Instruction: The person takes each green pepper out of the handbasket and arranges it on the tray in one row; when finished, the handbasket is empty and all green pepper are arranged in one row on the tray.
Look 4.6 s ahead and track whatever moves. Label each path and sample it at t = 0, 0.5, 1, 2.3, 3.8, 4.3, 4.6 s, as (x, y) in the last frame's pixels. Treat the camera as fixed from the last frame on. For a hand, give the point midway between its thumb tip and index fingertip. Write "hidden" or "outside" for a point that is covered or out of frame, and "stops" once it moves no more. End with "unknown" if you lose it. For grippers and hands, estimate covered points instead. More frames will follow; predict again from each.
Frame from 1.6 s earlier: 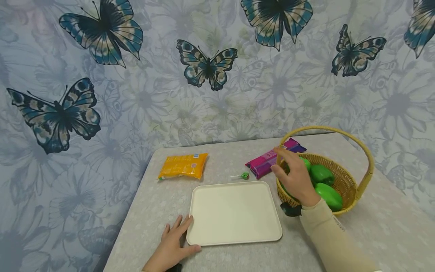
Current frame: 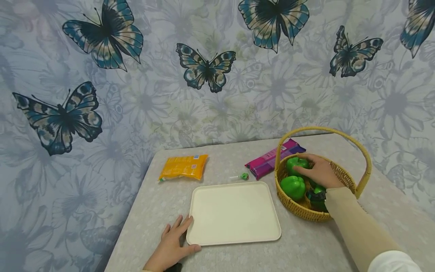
green bell pepper: (298, 166) (298, 167) (297, 168) (297, 165) (222, 187) (205, 191) (202, 191)
right hand: (290, 162) (290, 165) (289, 165) (289, 160) (213, 184) (195, 188) (192, 188)

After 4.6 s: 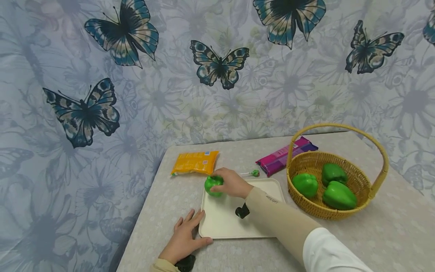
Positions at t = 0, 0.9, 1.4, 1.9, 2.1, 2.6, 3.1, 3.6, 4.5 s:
right hand: (204, 183) (204, 176) (249, 150) (290, 154) (292, 159) (287, 175) (286, 175) (289, 167) (288, 169)

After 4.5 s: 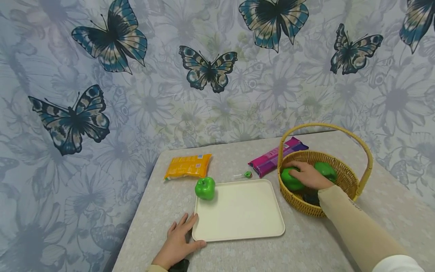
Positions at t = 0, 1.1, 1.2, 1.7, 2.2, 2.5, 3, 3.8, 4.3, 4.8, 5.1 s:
green bell pepper: (292, 179) (294, 182) (294, 182) (295, 183) (294, 183) (295, 182) (292, 177) (292, 176) (292, 174) (294, 168) (268, 177)
right hand: (279, 169) (280, 171) (279, 171) (278, 175) (281, 172) (280, 173) (284, 164) (280, 169) (281, 167) (283, 162) (257, 172)

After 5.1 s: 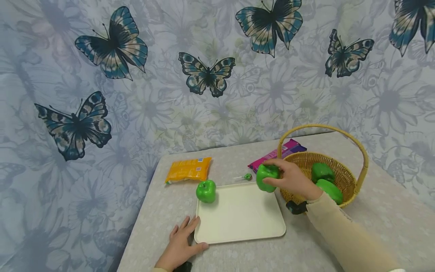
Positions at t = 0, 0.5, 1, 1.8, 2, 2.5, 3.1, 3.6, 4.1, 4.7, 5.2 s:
green bell pepper: (268, 178) (227, 188) stops
dark green bell pepper: (323, 172) (323, 172) (323, 172) (323, 172) (323, 172) (323, 172) (323, 172) (313, 173) (305, 173) (302, 173) (300, 173)
right hand: (257, 173) (217, 186) (214, 186) (216, 184) (217, 184) (227, 179) (286, 153) (295, 166) (295, 165) (290, 164) (286, 169)

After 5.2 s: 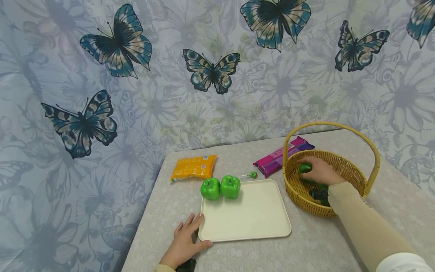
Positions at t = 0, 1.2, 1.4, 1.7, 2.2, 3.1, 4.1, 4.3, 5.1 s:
dark green bell pepper: (307, 172) (301, 175) (301, 175) (301, 175) (301, 174) (300, 173) (289, 170) (272, 180) (248, 185)
right hand: (293, 168) (291, 162) (290, 162) (290, 163) (289, 167) (290, 167) (278, 165) (259, 175) (238, 182)

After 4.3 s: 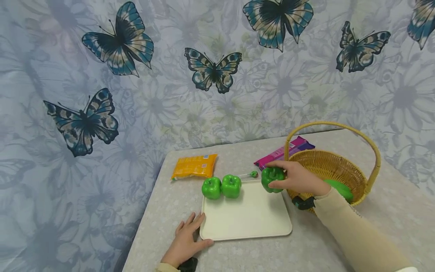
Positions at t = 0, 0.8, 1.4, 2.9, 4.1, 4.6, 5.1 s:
dark green bell pepper: (273, 179) (250, 185) stops
long green bell pepper: (338, 190) (338, 190) (338, 190) (321, 184) (315, 177) (309, 177) (307, 175)
right hand: (261, 175) (239, 182) (240, 180) (295, 166) (298, 165) (295, 165) (291, 169)

